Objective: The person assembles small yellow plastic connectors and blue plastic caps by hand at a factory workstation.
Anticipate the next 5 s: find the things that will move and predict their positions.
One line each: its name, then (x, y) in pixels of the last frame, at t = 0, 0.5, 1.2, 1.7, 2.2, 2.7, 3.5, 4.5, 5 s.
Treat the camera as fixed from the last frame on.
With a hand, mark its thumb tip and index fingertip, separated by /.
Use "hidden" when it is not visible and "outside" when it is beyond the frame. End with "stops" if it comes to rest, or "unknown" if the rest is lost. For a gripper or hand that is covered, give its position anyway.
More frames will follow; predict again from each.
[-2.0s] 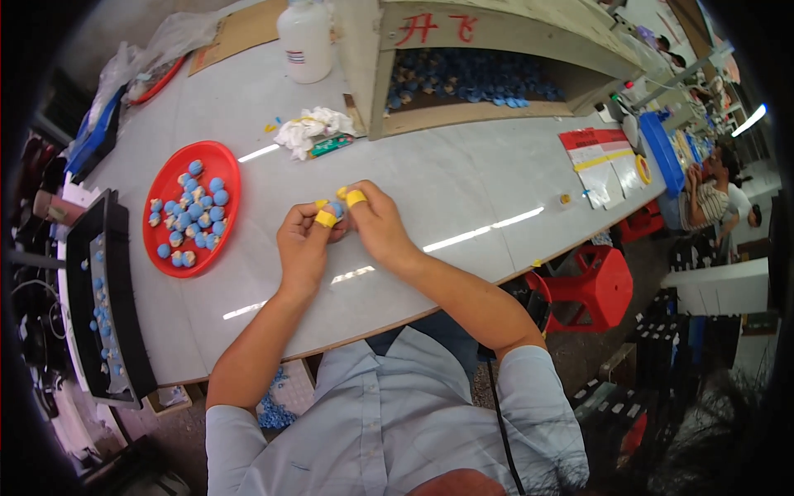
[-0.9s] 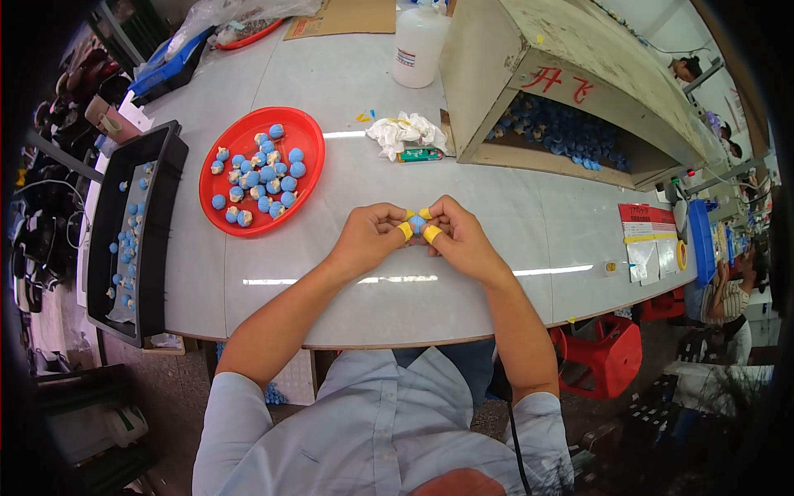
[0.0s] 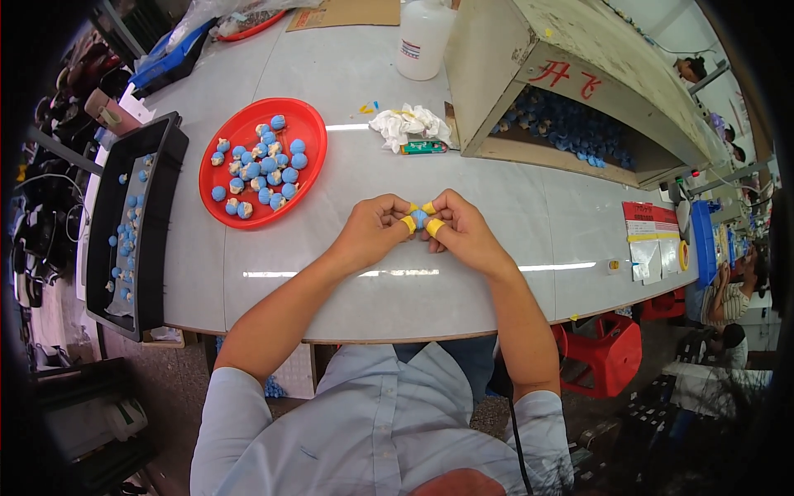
left hand: (412, 221)/(416, 214) (409, 227)/(414, 218) (413, 226)/(414, 218) (413, 222)/(416, 216) (411, 230)/(415, 219) (412, 230)/(413, 219) (410, 225)/(412, 215) (413, 224)/(415, 218) (410, 203)/(411, 200)

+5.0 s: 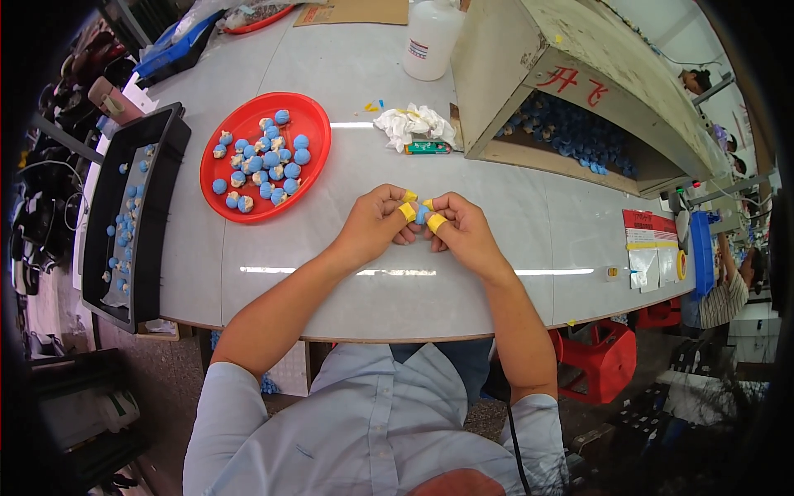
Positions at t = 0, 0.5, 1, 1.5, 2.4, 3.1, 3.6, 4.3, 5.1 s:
left hand: (413, 203)/(414, 201) (413, 203)/(413, 206) (415, 217)/(414, 211) (415, 217)/(414, 203) (412, 226)/(413, 217) stops

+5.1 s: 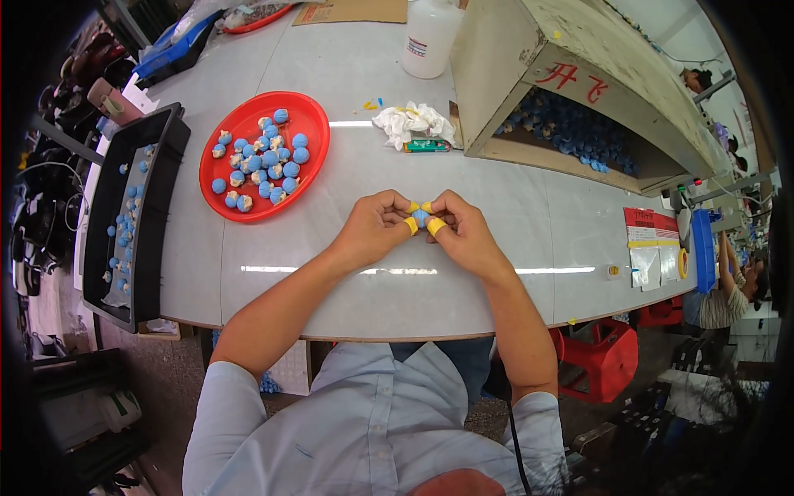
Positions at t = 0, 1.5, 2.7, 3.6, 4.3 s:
blue-capped toy head: (421, 218) (422, 217) (419, 215) (418, 209) (282, 130)
left hand: (413, 223)/(414, 215) (415, 220)/(416, 212) (413, 218)/(414, 210) (409, 203)/(413, 201) (287, 131)/(274, 120)
right hand: (430, 219)/(431, 216) (430, 219)/(432, 213) (430, 219)/(429, 210) (429, 212)/(429, 206) (476, 175)/(475, 168)

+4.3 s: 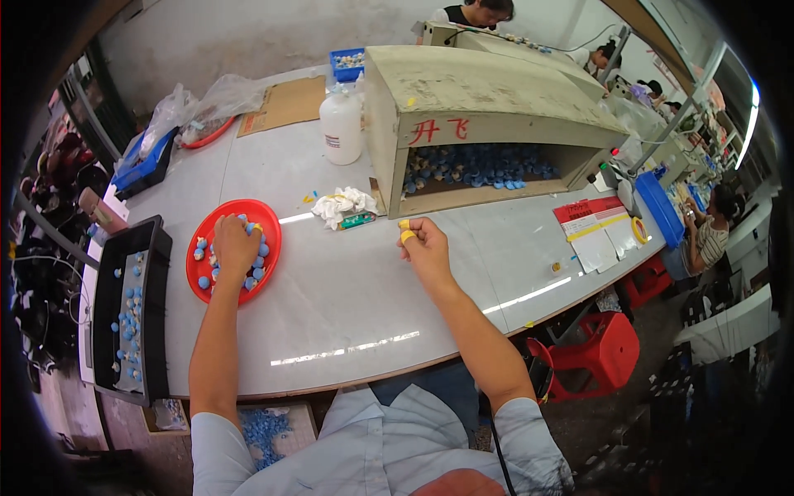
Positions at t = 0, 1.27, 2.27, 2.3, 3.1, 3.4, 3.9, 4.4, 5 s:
blue-capped toy head: hidden (382, 280) (370, 298) (372, 299) (377, 312) stops
small glue bottle with blue nozzle: (556, 267) (556, 267) (461, 258) (449, 265) (407, 318) (405, 321) (400, 326) stops
left hand: (254, 228)/(242, 221) (380, 293)/(376, 266) (366, 301)/(369, 288) (370, 301)/(373, 288) (377, 314)/(381, 303) (376, 313)/(379, 304) unknown
right hand: (405, 232)/(403, 226) (389, 275)/(385, 263) (456, 265)/(465, 255) (436, 273)/(444, 260) (404, 319)/(408, 305) (400, 323)/(407, 310) (393, 327)/(401, 315) stops

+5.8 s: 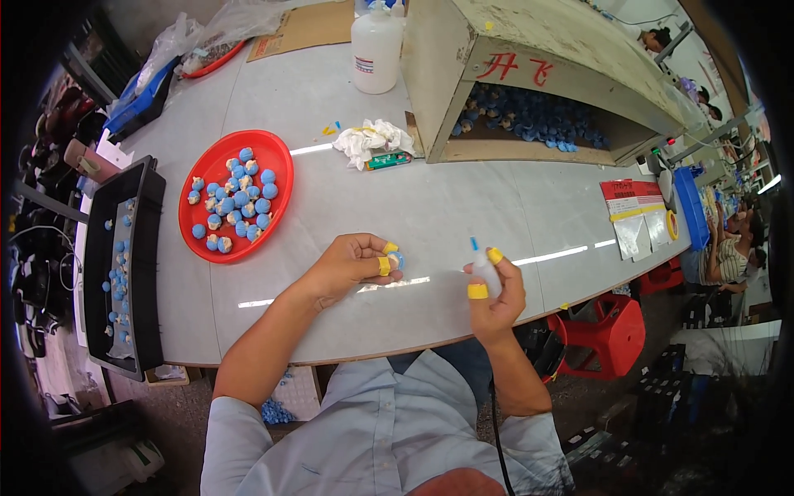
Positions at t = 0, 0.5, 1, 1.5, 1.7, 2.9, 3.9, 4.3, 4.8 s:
blue-capped toy head: (395, 260) (382, 256) (386, 246) (387, 253) (381, 233) (387, 227) (388, 233) (390, 231) (391, 240)
small glue bottle with blue nozzle: (485, 273) (595, 244) stops
small blue plastic cap piece: hidden hidden hidden hidden (485, 164) (398, 222) (395, 231) (392, 228) hidden
left hand: (392, 261)/(395, 253) (381, 259)/(382, 244) (384, 251)/(386, 235) (390, 255)/(387, 240) (386, 236)/(379, 223) (373, 223)/(380, 220) (384, 228)/(385, 223) (380, 219)/(388, 226) (384, 228)/(385, 235)
right hand: (474, 276)/(489, 255) (585, 240)/(597, 239) (559, 213)/(567, 202) (518, 141)/(521, 131) (493, 161)/(488, 153) (402, 226)/(399, 210) (403, 233)/(400, 219) (392, 230)/(396, 226) (396, 224)/(400, 236)

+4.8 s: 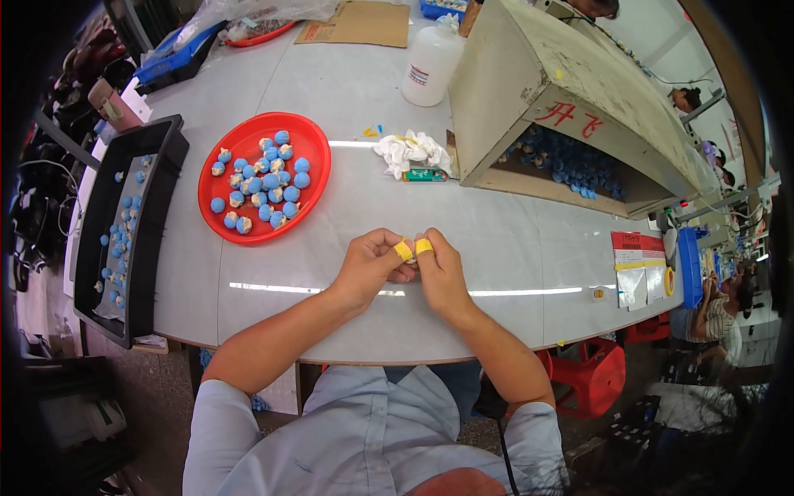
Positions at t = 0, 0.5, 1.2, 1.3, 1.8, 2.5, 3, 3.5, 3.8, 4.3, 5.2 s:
blue-capped toy head: (413, 254) (413, 258) (412, 259) (413, 259) (406, 234) (412, 247) (410, 250) (410, 247) (410, 247) (407, 253) (409, 246)
small blue plastic cap piece: hidden hidden hidden hidden (406, 230) (412, 246) (410, 249) (410, 247) (410, 247) (407, 253) (410, 245)
left hand: (410, 242)/(409, 248) (411, 246)/(411, 251) (411, 243)/(411, 252) (412, 242)/(411, 251) (404, 230)/(403, 227) (401, 253)/(402, 240) (402, 259)/(400, 249) (401, 249)/(402, 241) (401, 251)/(402, 241) (398, 258)/(397, 249) (401, 236)/(401, 228)
right hand: (420, 239)/(421, 252) (423, 243)/(424, 256) (422, 242)/(424, 255) (422, 242)/(424, 254) (420, 237)/(417, 233) (418, 249)/(417, 241) (417, 253)/(416, 247) (420, 249)/(413, 240) (418, 248)/(413, 239) (423, 259)/(415, 250) (419, 244)/(412, 239)

